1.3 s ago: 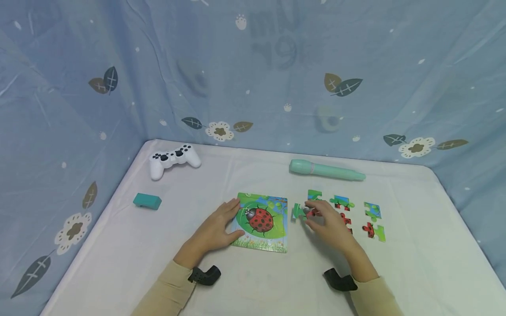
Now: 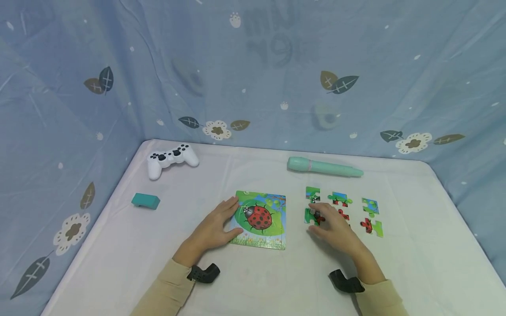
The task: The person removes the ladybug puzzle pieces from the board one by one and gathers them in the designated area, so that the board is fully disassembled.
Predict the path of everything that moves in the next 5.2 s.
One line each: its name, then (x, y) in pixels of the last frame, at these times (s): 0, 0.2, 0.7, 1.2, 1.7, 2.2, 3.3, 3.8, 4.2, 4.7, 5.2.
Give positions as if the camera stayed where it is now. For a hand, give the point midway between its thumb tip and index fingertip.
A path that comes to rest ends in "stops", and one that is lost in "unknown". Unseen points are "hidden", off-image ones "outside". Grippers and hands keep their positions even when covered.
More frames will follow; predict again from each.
light green corner puzzle piece: (276, 240) (276, 240) (276, 240) (275, 238) (274, 236) (274, 235) (341, 230) (374, 246) stops
left hand: (241, 217) (243, 219) (256, 232) (264, 242) stops
right hand: (311, 218) (302, 221) (282, 233) (274, 234) (273, 234) (275, 234) (344, 231) (377, 245) (378, 251) (381, 247) (363, 238)

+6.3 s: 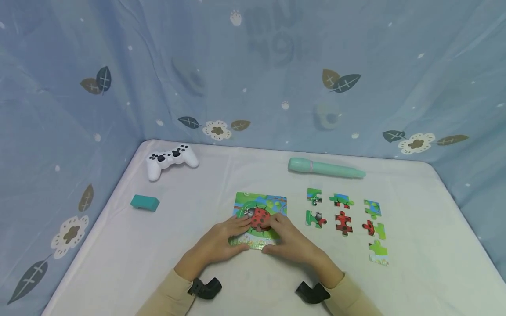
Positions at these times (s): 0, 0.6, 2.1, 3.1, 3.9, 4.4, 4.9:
grass edge puzzle piece with ladybug legs: (258, 241) (258, 239) (324, 235) (346, 248) stops
right hand: (263, 239) (264, 239) (331, 237) (352, 251) (334, 241) (286, 235) (247, 232)

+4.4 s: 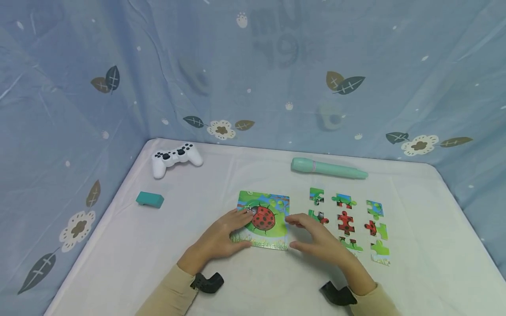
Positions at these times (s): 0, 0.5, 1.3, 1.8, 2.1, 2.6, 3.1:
pale blue and green corner puzzle piece: (240, 236) (240, 236) (243, 232) (243, 231) (246, 229) (264, 220) (299, 230)
right hand: (289, 233) (250, 230) (247, 231) (246, 230) (250, 226) (266, 220) (302, 229)

